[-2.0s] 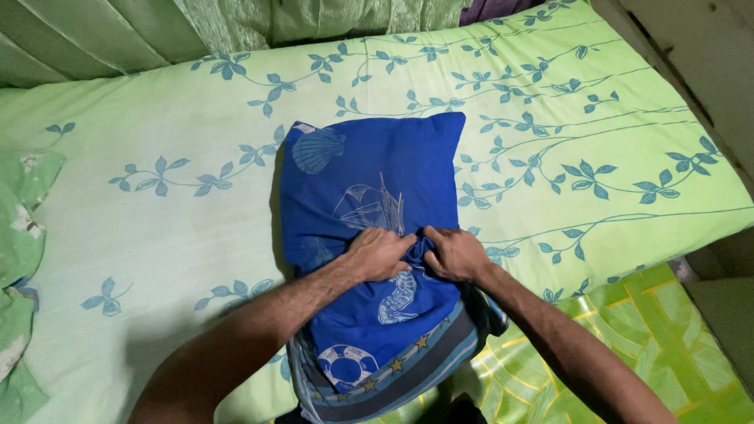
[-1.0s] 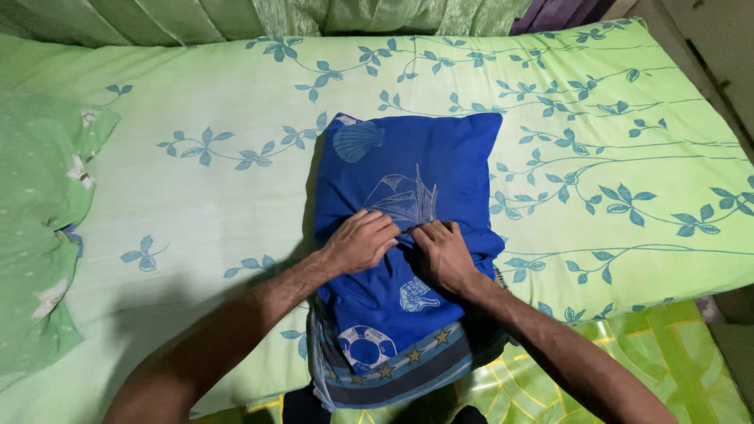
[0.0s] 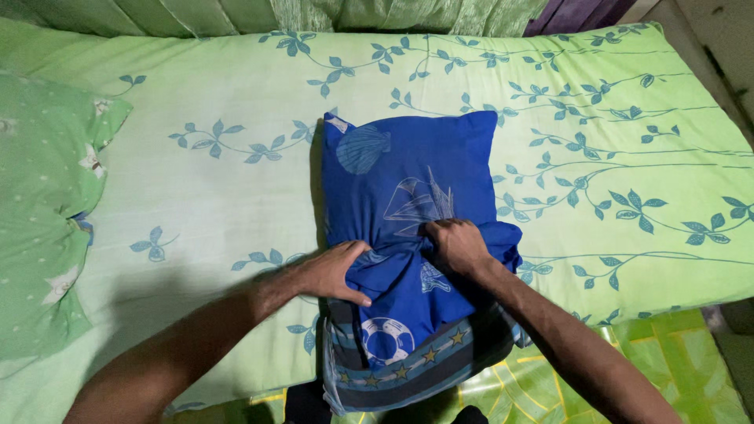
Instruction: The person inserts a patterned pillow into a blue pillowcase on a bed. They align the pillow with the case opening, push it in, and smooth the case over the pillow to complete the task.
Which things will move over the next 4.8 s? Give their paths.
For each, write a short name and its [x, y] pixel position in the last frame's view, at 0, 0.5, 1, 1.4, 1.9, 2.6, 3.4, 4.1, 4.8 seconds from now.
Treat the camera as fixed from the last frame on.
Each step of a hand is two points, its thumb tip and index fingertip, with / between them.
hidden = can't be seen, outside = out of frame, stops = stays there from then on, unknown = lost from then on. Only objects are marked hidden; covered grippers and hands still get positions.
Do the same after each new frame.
blue nautical-print pillowcase: [412, 218] [414, 215] [454, 190] [510, 158] [577, 145] [634, 146] [620, 162] [622, 162] [645, 167]
striped Inter Milan pillow: [422, 363] [416, 363] [423, 328] [512, 304] [578, 297] [613, 313] [607, 328] [626, 333] [637, 317]
left hand: [369, 304]/[368, 252] [336, 265]/[357, 242] [428, 221]/[444, 205] [542, 210]/[566, 189] [590, 224]/[576, 199] [639, 224]/[636, 216] [636, 236]/[632, 233] [639, 263]/[654, 214] [631, 252]/[625, 237]
right hand: [431, 249]/[430, 230] [413, 279]/[421, 226] [469, 252]/[462, 187] [529, 230]/[549, 180] [634, 236]/[645, 210] [631, 245]/[689, 210] [628, 252]/[686, 209] [685, 270]/[698, 242] [688, 273]/[711, 248]

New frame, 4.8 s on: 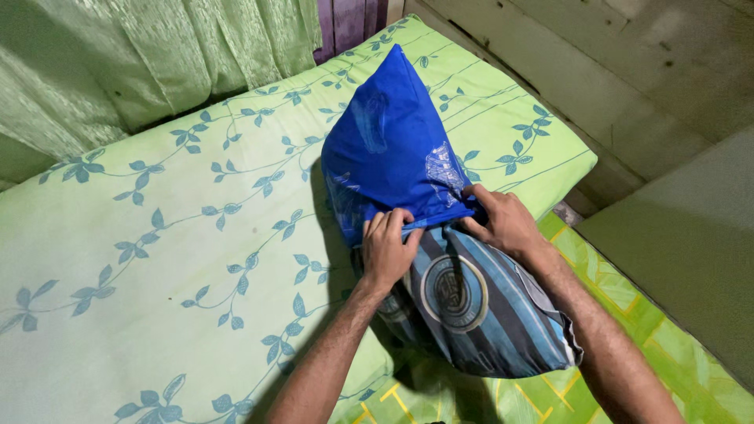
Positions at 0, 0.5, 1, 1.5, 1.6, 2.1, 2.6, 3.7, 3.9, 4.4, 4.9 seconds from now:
blue nautical-print pillowcase: [389, 159] [411, 167] [424, 170] [428, 166] [430, 168] [427, 176] [432, 175] [411, 169] [416, 170] [404, 156] [418, 162]
striped Inter Milan pillow: [454, 277] [465, 293] [465, 281] [453, 277] [456, 278] [459, 282] [480, 274] [426, 272] [423, 265] [412, 253] [413, 255]
left hand: [422, 227]/[410, 219] [451, 253]/[443, 248] [418, 241]/[414, 240] [384, 233]/[383, 232] [392, 237]/[390, 239] [364, 252]/[359, 251] [375, 247]/[377, 244] [335, 233]/[340, 230] [329, 237]/[340, 228] [342, 218]/[337, 221] [357, 249]/[351, 247]
right hand: [465, 221]/[467, 194] [472, 238]/[460, 221] [488, 233]/[476, 213] [469, 235]/[453, 214] [463, 240]/[449, 221] [443, 249]/[459, 235] [400, 286]/[395, 241] [350, 280]/[348, 247] [358, 299]/[342, 253] [396, 228]/[385, 213] [393, 225]/[382, 213]

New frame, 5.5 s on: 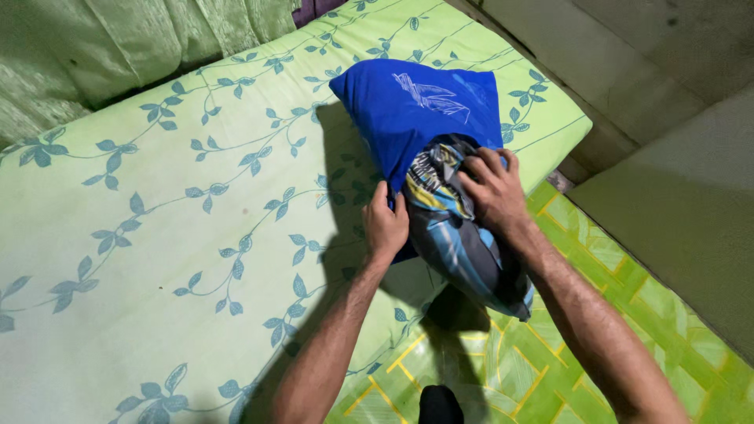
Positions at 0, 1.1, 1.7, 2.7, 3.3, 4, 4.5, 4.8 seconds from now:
blue nautical-print pillowcase: [418, 121] [409, 111] [398, 115] [420, 108] [425, 109] [427, 122] [425, 141] [428, 140]
striped Inter Milan pillow: [457, 212] [493, 161] [487, 157] [475, 160] [475, 165] [467, 187] [455, 211] [453, 218]
left hand: [401, 189]/[395, 191] [385, 175]/[372, 168] [399, 202]/[397, 197] [440, 233]/[438, 234] [441, 235]/[438, 229] [417, 240]/[414, 234] [396, 244]/[398, 228] [397, 236]/[400, 220]
right hand: [467, 189]/[462, 173] [458, 171]/[435, 151] [456, 171]/[430, 156] [435, 185]/[411, 171] [430, 202]/[409, 187] [428, 222]/[403, 206] [411, 248]/[401, 214] [433, 272]/[416, 254]

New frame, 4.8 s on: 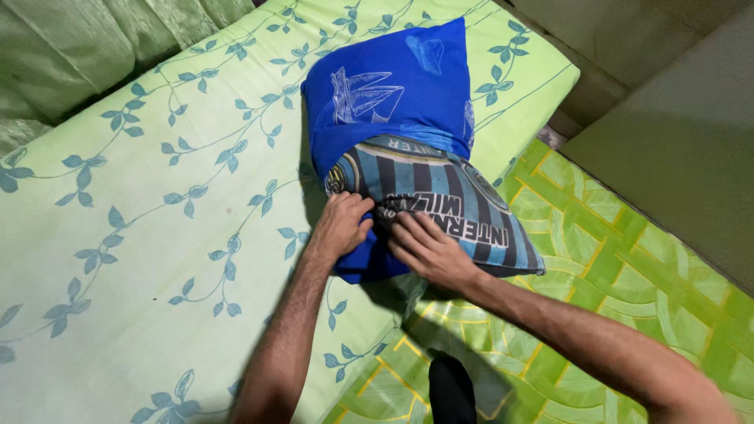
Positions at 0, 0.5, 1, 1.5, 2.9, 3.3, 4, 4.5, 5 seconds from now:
blue nautical-print pillowcase: [389, 118] [390, 99] [383, 90] [383, 96] [370, 124] [373, 126] [363, 137] [360, 146] [358, 147]
striped Inter Milan pillow: [424, 198] [410, 160] [393, 146] [394, 152] [339, 179] [328, 180] [304, 189] [302, 200] [302, 198]
left hand: [370, 223]/[371, 206] [360, 198]/[354, 187] [386, 223]/[383, 202] [409, 221]/[400, 215] [385, 233]/[378, 233] [366, 236]/[363, 226] [374, 243]/[362, 238] [366, 257]/[359, 246] [365, 254]/[357, 247]
right hand: [410, 257]/[389, 240] [466, 204]/[421, 192] [417, 161]/[386, 150] [408, 174]/[382, 160] [381, 221]/[348, 185] [398, 239]/[362, 178] [354, 208]/[324, 166] [368, 235]/[333, 194] [354, 235]/[329, 195]

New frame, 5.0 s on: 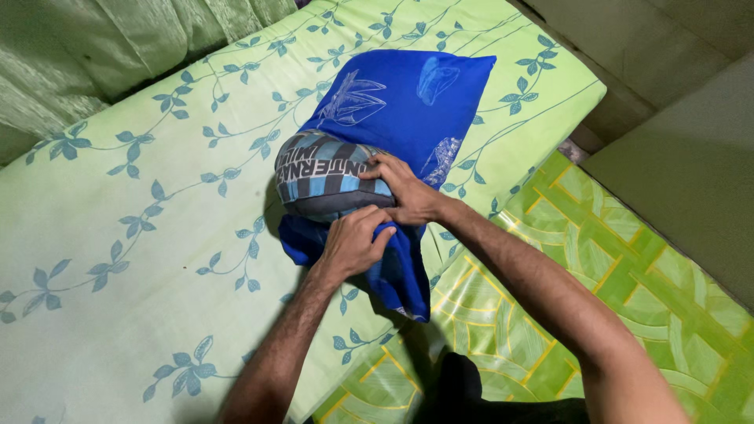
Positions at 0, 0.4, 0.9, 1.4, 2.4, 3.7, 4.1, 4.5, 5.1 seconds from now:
blue nautical-print pillowcase: [398, 130] [393, 132] [391, 133] [384, 142] [388, 146] [377, 155] [366, 151] [359, 160] [359, 172]
striped Inter Milan pillow: [339, 174] [340, 179] [337, 180] [335, 183] [334, 189] [320, 205] [327, 200] [321, 189] [316, 197]
left hand: [394, 229]/[387, 224] [388, 238]/[380, 231] [390, 238]/[384, 229] [382, 235]/[373, 229] [372, 284]/[381, 240] [360, 293]/[372, 277] [354, 301]/[362, 279] [313, 282]/[309, 254] [305, 260]/[306, 240]
right hand: [384, 215]/[364, 174] [384, 216]/[368, 184] [380, 216]/[384, 195] [403, 252]/[391, 229] [403, 249]/[403, 243] [351, 224]/[349, 208] [324, 237]/[294, 207] [340, 237]/[315, 207] [324, 252]/[309, 232]

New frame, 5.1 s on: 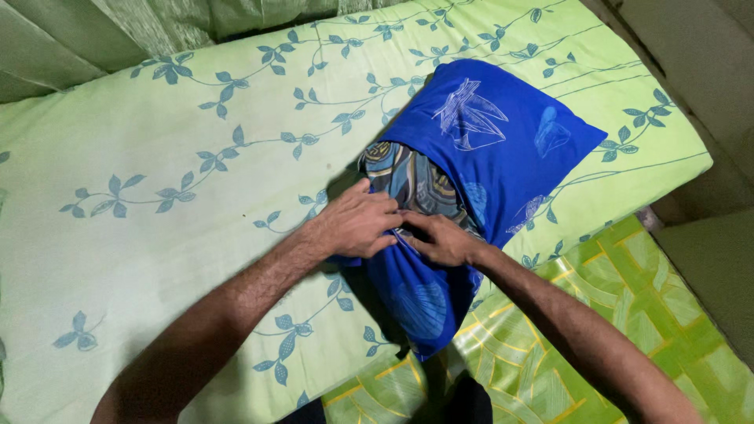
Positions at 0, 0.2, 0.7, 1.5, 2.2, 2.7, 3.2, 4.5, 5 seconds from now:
blue nautical-print pillowcase: [469, 174] [459, 176] [452, 174] [442, 177] [437, 177] [443, 175] [451, 165] [456, 167] [436, 190]
striped Inter Milan pillow: [415, 186] [406, 184] [410, 180] [401, 181] [391, 163] [409, 155] hidden hidden [390, 165]
left hand: [390, 243]/[395, 224] [351, 221]/[368, 208] [356, 213]/[366, 203] [355, 210]/[361, 198] [356, 179]/[359, 172] [387, 162]/[382, 164] [413, 158]/[402, 148] [413, 144]/[401, 132] [329, 206]/[320, 215]
right hand: [407, 241]/[396, 217] [396, 229]/[383, 214] [376, 203]/[378, 169] [391, 217]/[373, 207] [425, 183]/[430, 185] [452, 172]/[453, 160] [469, 160]/[466, 147] [455, 162]/[464, 156] [430, 199]/[444, 190]

